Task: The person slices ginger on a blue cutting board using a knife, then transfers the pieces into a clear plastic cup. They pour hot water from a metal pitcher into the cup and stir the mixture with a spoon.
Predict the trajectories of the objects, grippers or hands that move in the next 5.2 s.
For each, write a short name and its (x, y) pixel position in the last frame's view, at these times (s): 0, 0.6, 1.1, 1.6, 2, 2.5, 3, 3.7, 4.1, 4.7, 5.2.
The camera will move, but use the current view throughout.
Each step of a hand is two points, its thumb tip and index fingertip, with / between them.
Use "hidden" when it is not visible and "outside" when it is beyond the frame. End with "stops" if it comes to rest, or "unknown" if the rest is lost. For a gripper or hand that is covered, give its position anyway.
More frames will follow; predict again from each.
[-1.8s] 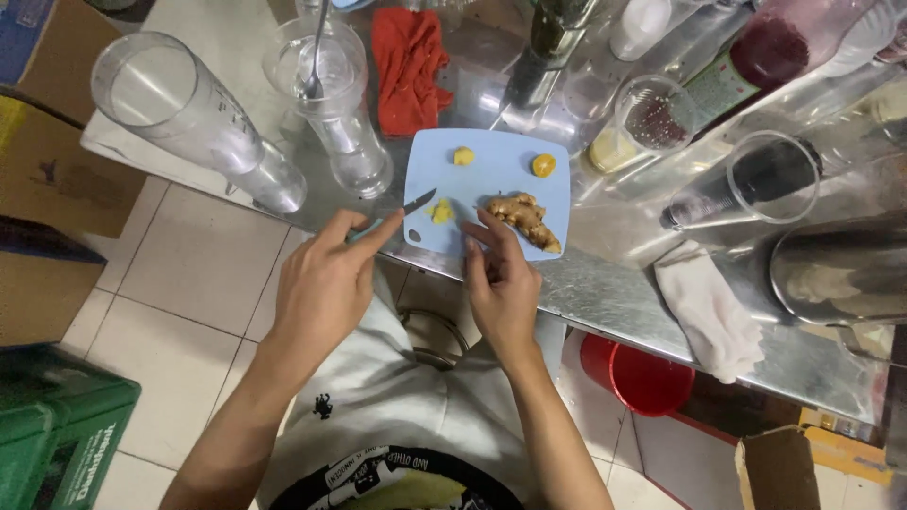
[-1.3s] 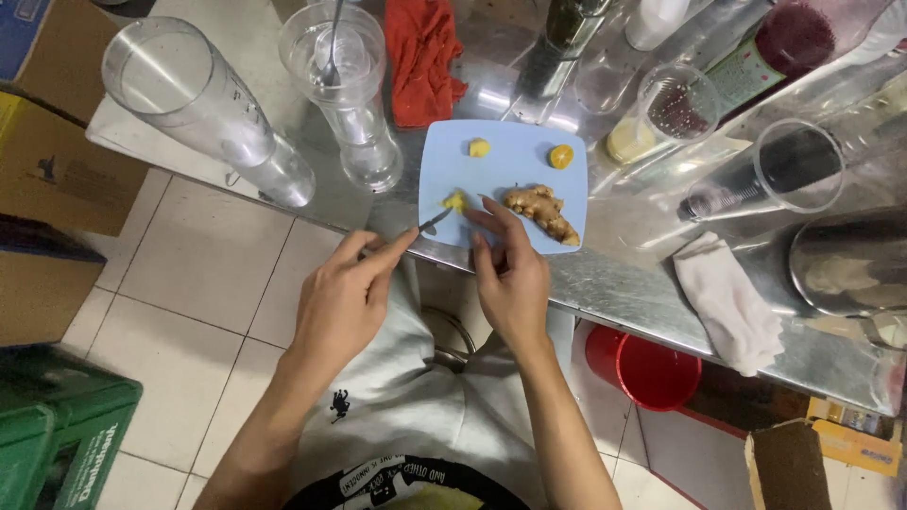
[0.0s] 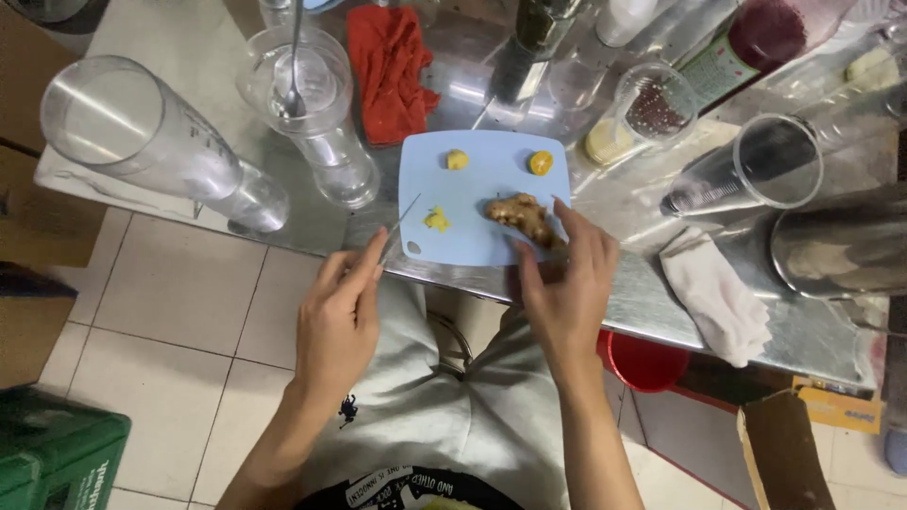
small knife with turquoise handle: (393, 229) (382, 220) (457, 133) (464, 133) (435, 122) (380, 220) (373, 206) (388, 211) stops
knobbly ginger root: (524, 217) (532, 209) (508, 209) (487, 178) (462, 161) stops
small peeled ginger chunk: (456, 160) (456, 160) (459, 159) (472, 162) (453, 142) (453, 133) stops
tall clear plastic measuring cup: (163, 147) (163, 147) (163, 147) (163, 147) (163, 147) (163, 147) (163, 147) (153, 151) (529, 278) (573, 256) (577, 254)
left hand: (370, 275)/(384, 233) (373, 254)/(378, 221) (454, 167)/(447, 150) (465, 177)/(454, 161) (446, 161)/(431, 145) (400, 224)/(378, 217) (358, 225)/(350, 201) (257, 184)/(41, 113) (543, 322)/(526, 221) (435, 232)/(447, 224) (455, 201)/(461, 201)
right hand: (521, 244)/(554, 206) (542, 236)/(558, 216) (526, 235)/(539, 216) (491, 195)/(502, 178) (470, 175)/(479, 156) (548, 249)/(556, 230) (563, 261)/(564, 247) (529, 269)/(530, 251) (508, 327)/(585, 208) (524, 274)/(618, 207) (512, 269)/(617, 208)

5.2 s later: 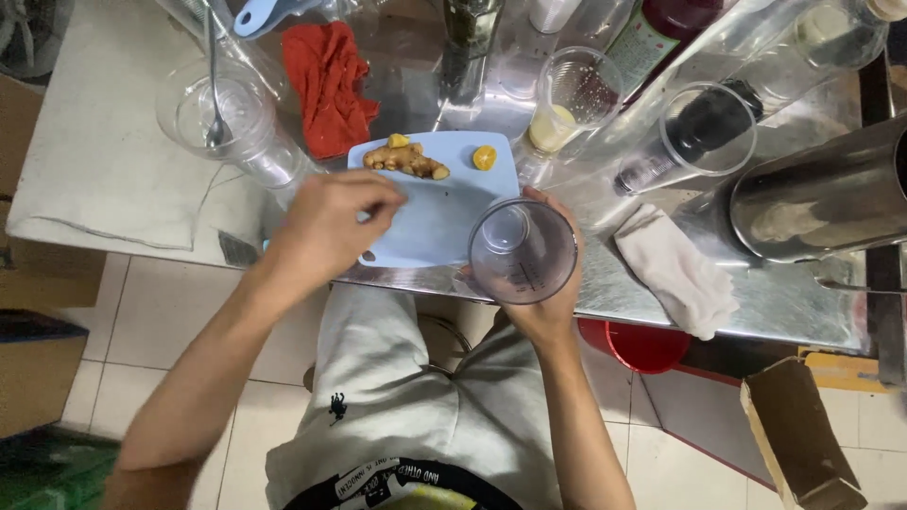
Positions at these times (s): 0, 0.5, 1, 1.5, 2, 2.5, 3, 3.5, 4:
pile of yellow ginger slices: hidden hidden hidden hidden (501, 247) (501, 234) (500, 220) (499, 207) (499, 207)
tall clear plastic measuring cup: (519, 246) (524, 246) (519, 247) (518, 249) (514, 246) (516, 198) (511, 190) stops
left hand: (394, 209)/(401, 208) (487, 247)/(525, 223) (469, 252)/(537, 238) (454, 270)/(553, 241) (457, 220)/(495, 195) (373, 234)/(391, 216) (382, 210)/(392, 198) (498, 168)/(526, 152) outside
right hand: (456, 268)/(545, 197) (481, 266)/(545, 198) (478, 264)/(540, 201) (476, 267)/(536, 200) (471, 267)/(541, 199) (450, 250)/(548, 164) (454, 257)/(560, 173) outside outside

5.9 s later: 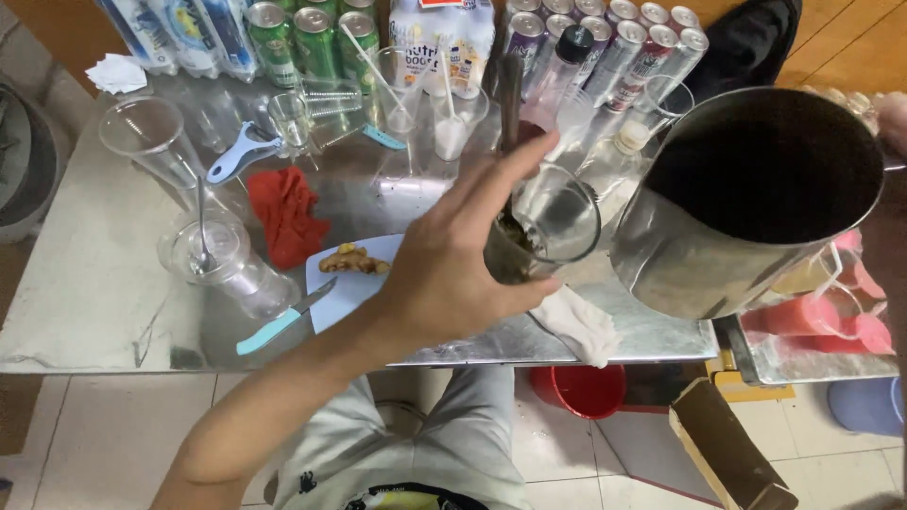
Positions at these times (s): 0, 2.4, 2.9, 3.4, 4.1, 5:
glass of green tea leaves: (539, 227) (538, 293) (544, 288) (540, 298) (529, 316) (497, 330)
metal stirring spoon: (509, 127) (503, 210) (512, 211) (506, 224) (491, 243) (446, 263)
stainless steel pitcher: (744, 201) hidden hidden (692, 248) (698, 287) (674, 258)
left hand: (556, 283)/(546, 139) (557, 331)/(531, 202) (561, 334)/(538, 206) (563, 349)/(537, 217) (568, 367)/(534, 234) (536, 384)/(490, 250)

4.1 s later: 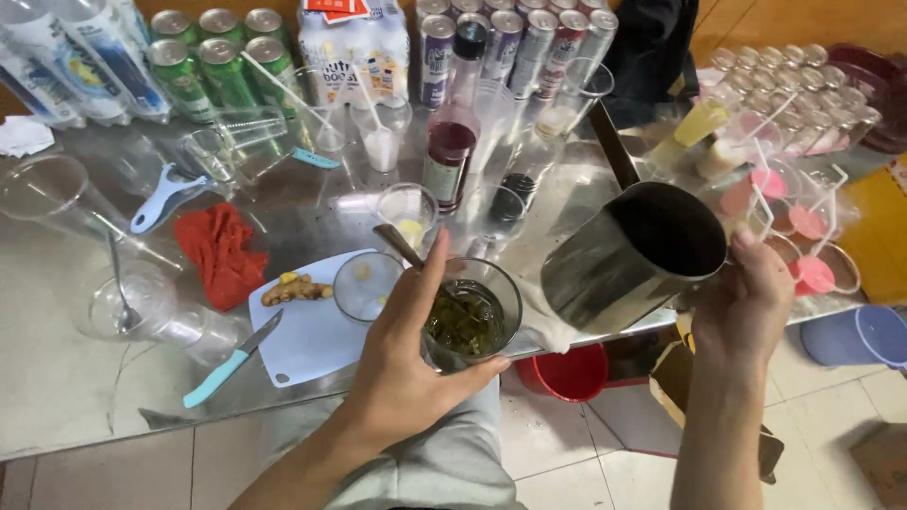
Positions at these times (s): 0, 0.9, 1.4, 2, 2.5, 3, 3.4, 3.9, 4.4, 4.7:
pile of yellow ginger slices: (378, 301) (378, 301) (378, 301) (378, 301) (378, 301) (378, 301) (378, 301) (370, 305) (351, 289) (340, 278)
tall clear plastic measuring cup: (370, 289) (370, 289) (370, 289) (370, 289) (370, 289) (370, 289) (370, 289) (365, 293) (294, 206) (293, 214)
glass of green tea leaves: (463, 316) (424, 354) (376, 345) (360, 345) (410, 374) (501, 354) (504, 336) (488, 338) (450, 314) (448, 305)
metal stirring spoon: (404, 251) (357, 279) (320, 278) (304, 275) (370, 294) (471, 326) (483, 305) (468, 301) (423, 278) (417, 274)
stainless steel pitcher: (632, 258) (614, 233) (608, 227) stops
left hand: (505, 362)/(441, 235) (473, 385)/(395, 258) (437, 376)/(353, 261) (422, 376)/(339, 259) (455, 410)/(399, 288) (381, 415)/(369, 389) (375, 372)/(334, 338) (398, 322)/(319, 240) (327, 210)/(235, 145) (325, 221)/(271, 181)
right hand: (738, 235)/(718, 243) (690, 235)/(675, 273) (681, 240)/(662, 248) (625, 326)/(679, 292) (397, 408)/(463, 313) (453, 371)/(529, 313) (456, 352)/(529, 299) (439, 355)/(519, 295) (413, 331)/(475, 277) (410, 321)/(466, 273)

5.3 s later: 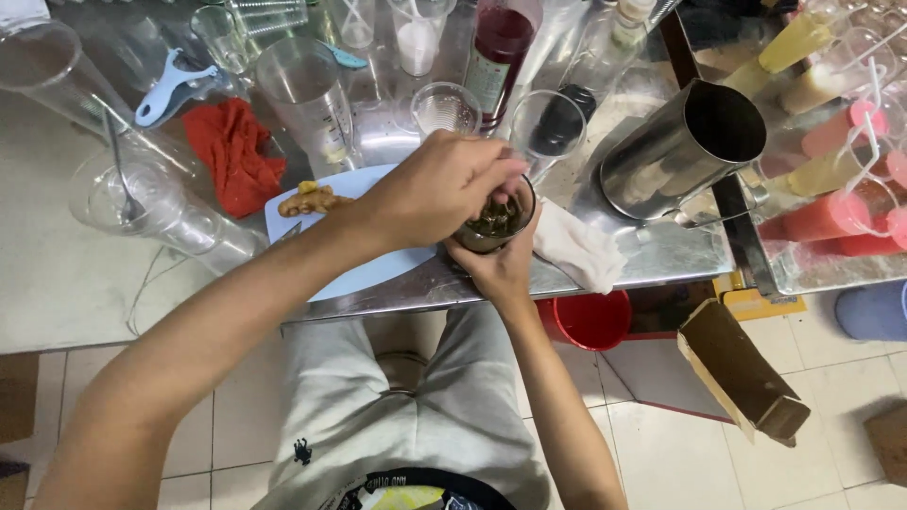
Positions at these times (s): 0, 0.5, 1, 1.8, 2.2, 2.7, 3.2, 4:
left hand: (516, 161)/(508, 195) (524, 160)/(512, 200) (518, 144)/(498, 182) (521, 155)/(495, 192) (529, 181)/(505, 210) (515, 170)/(491, 196) (530, 175)/(495, 202) (521, 154)/(492, 184)

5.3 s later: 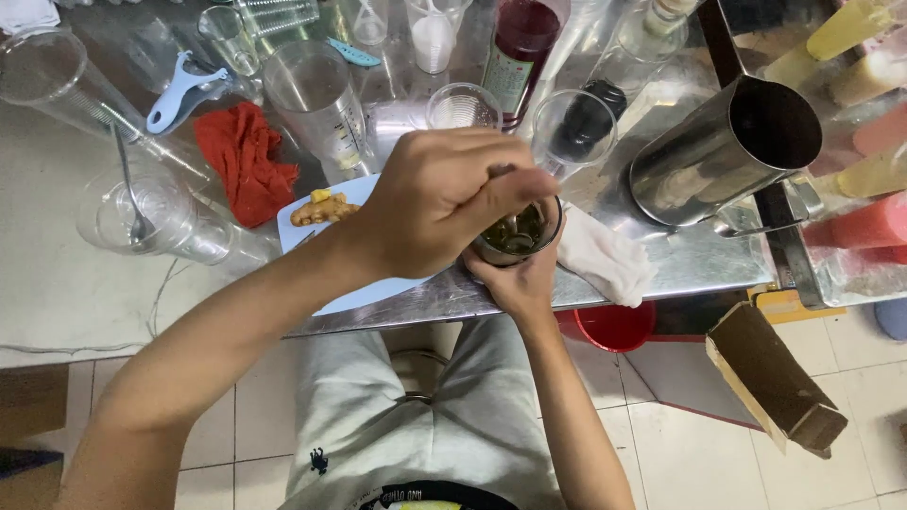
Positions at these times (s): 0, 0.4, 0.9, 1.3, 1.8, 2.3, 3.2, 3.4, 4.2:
metal stirring spoon: (507, 205) hidden hidden hidden (508, 192) (501, 181) hidden hidden hidden
left hand: (555, 171)/(512, 215) (545, 220)/(521, 229) (551, 267)/(521, 251) (547, 265)/(510, 244) (544, 151)/(516, 179) (540, 142)/(499, 184) (542, 220)/(513, 216) (548, 169)/(574, 168) (608, 229)/(522, 252)
right hand: (468, 248)/(541, 189) (466, 245)/(539, 195) (466, 246)/(512, 203) (464, 240)/(516, 196) (465, 243)/(537, 186) (463, 244)/(531, 189) (468, 246)/(538, 189) (465, 247)/(540, 188) (472, 249)/(507, 211)

